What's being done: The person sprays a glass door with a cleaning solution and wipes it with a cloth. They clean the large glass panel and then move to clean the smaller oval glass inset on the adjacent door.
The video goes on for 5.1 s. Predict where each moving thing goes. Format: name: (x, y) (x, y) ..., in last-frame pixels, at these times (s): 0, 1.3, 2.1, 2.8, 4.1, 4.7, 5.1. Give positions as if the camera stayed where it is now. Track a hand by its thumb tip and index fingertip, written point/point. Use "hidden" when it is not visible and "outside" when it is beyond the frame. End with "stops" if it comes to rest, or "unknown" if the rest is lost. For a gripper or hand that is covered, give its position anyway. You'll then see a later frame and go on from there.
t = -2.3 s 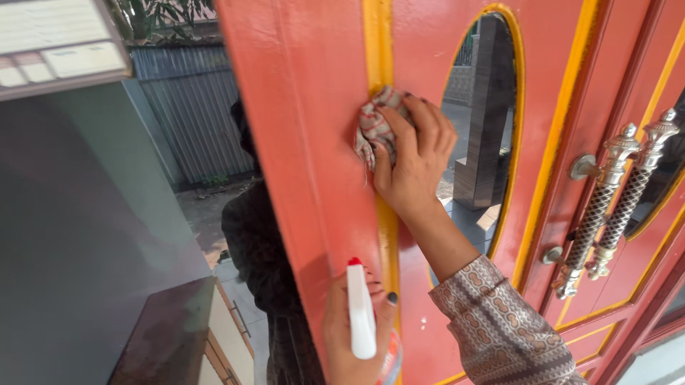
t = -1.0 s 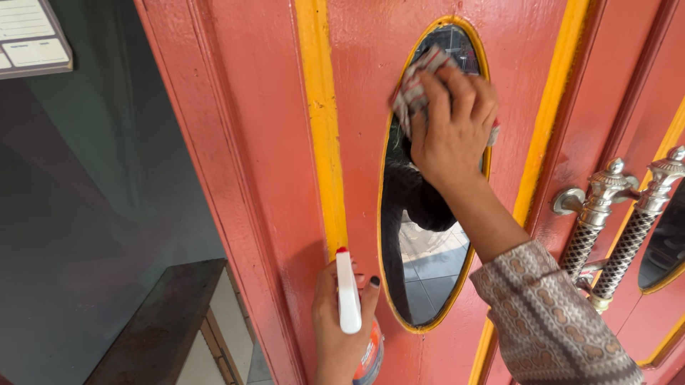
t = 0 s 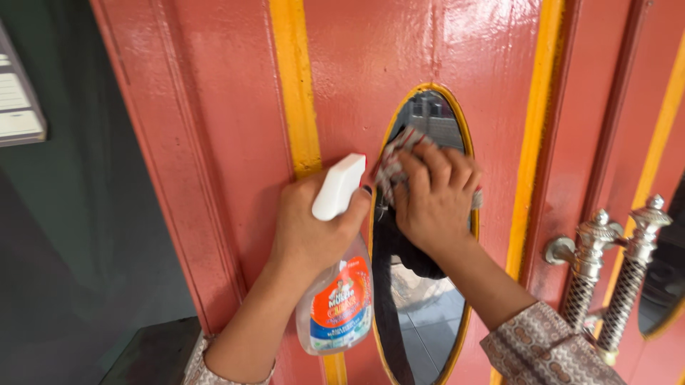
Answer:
clear spray bottle with white trigger head: (338, 273) (353, 235) (347, 240) (339, 242) (350, 244) stops
checkered cleaning cloth: (409, 163) (441, 129) (447, 96) (446, 114) (457, 99) (472, 145) (473, 183)
left hand: (362, 190)/(360, 168) (387, 153)/(376, 157) (384, 153)/(374, 157) (373, 152)/(365, 157) (389, 157)/(380, 160) (388, 157)/(380, 156) (390, 156)/(376, 162)
right hand: (402, 180)/(403, 153) (443, 150)/(437, 123) (437, 105)/(438, 72) (430, 124)/(423, 94) (444, 106)/(439, 77) (462, 140)/(471, 116) (463, 180)/(475, 160)

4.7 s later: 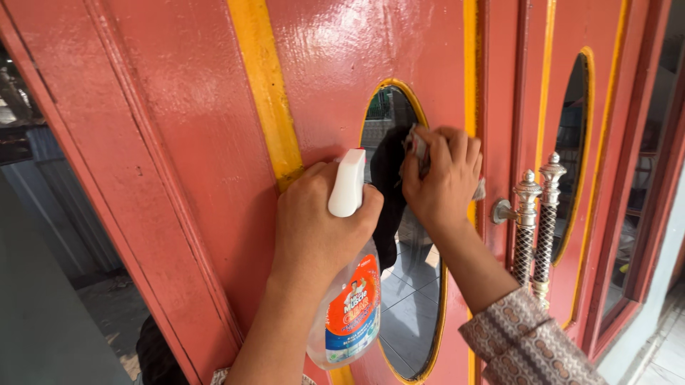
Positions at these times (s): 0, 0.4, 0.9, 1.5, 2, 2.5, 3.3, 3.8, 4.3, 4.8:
clear spray bottle with white trigger head: (347, 280) (349, 282) (347, 283) (344, 286) (341, 280) (342, 280) (348, 277) (355, 278) (365, 380) outside
checkered cleaning cloth: (426, 156) (431, 191) (406, 122) (413, 157) (394, 140) (398, 229) (405, 127) (430, 234) (423, 303) (384, 200)
left hand: (368, 184)/(356, 183) (369, 183)/(353, 190) (370, 191)/(358, 202) (366, 194)/(352, 203) (364, 192)/(350, 200) (361, 193)/(347, 201) (365, 194)/(350, 200) (367, 197)/(350, 203) (351, 309)/(330, 280) outside/(344, 377)
right hand: (415, 153)/(421, 130) (421, 189)/(429, 169) (391, 129)/(398, 100) (400, 168)/(406, 138) (374, 155)/(384, 122) (376, 256)/(376, 231) (396, 130)/(410, 100) (423, 239)/(435, 218) (412, 311)/(421, 295) (374, 206)/(384, 182)

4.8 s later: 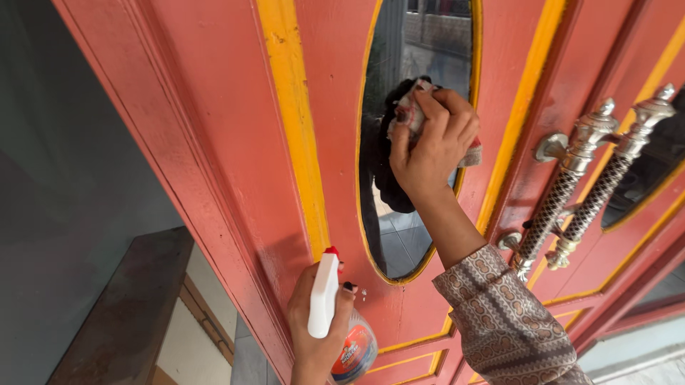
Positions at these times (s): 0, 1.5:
clear spray bottle with white trigger head: (345, 332) (327, 344)
checkered cleaning cloth: (420, 115) (386, 192)
left hand: (344, 287)/(337, 266) (336, 303)/(328, 280)
right hand: (408, 120)/(423, 94) (371, 197)/(383, 182)

